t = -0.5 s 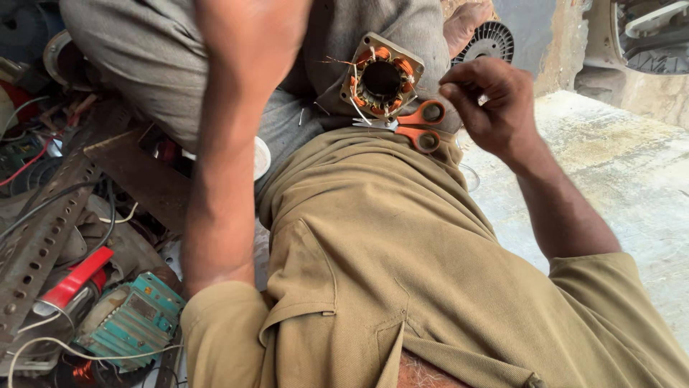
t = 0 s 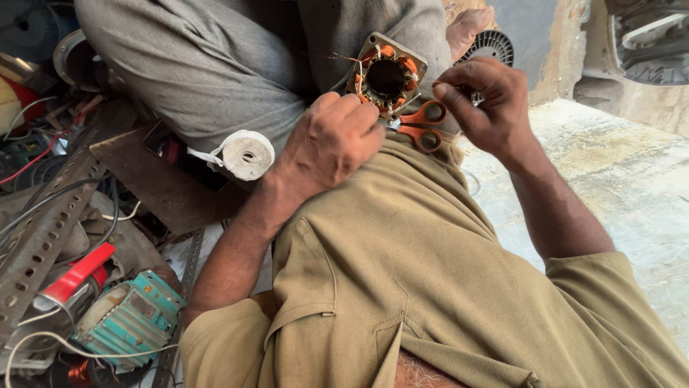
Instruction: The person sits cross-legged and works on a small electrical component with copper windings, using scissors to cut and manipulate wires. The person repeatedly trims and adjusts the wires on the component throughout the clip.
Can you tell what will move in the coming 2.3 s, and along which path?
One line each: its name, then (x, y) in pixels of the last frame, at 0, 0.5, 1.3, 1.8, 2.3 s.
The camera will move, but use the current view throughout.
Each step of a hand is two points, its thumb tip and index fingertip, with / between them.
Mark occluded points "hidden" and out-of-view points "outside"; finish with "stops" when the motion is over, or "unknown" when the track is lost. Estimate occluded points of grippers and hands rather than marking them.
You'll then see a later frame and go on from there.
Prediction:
square motor stator with copper windings: (385, 77) (385, 77) (349, 23) outside outside
left hand: (375, 128)/(368, 136) (336, 175)/(331, 151) (320, 13)/outside unknown
right hand: (437, 86)/(441, 87) (470, 49)/(469, 49) (425, 90)/(428, 75) (397, 106)/(416, 99) (403, 132)/(417, 102)

